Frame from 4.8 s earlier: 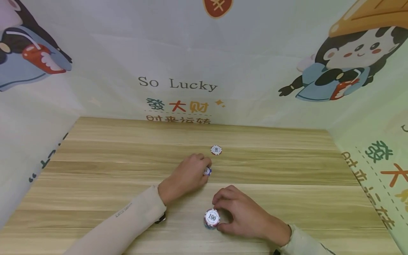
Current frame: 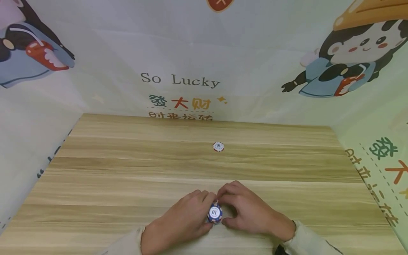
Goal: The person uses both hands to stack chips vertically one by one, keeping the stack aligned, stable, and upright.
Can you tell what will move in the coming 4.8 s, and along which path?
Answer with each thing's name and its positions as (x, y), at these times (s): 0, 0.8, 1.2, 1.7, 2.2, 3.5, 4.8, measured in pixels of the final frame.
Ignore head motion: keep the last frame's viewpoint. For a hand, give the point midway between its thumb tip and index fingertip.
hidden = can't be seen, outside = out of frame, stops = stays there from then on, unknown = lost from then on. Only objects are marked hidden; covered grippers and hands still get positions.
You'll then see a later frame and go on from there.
white 100 poker chip: (219, 147) (219, 147) (219, 147) (219, 147) (219, 147) (219, 152) (225, 170)
right hand: (214, 207) (221, 190) (222, 178) (220, 164) (216, 153) (212, 151) (218, 169)

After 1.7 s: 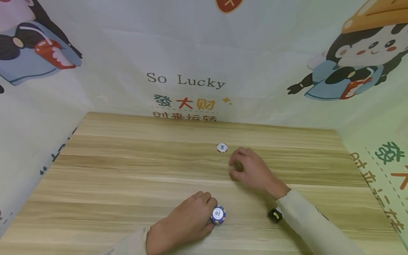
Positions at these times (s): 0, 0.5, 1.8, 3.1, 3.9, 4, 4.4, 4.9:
white 100 poker chip: (222, 147) (222, 147) (222, 153) (228, 171) (228, 186) (229, 188) (225, 195) (223, 204)
right hand: (224, 165) (220, 154) (216, 151) (222, 170) (221, 182) (221, 184) (218, 192) (215, 200)

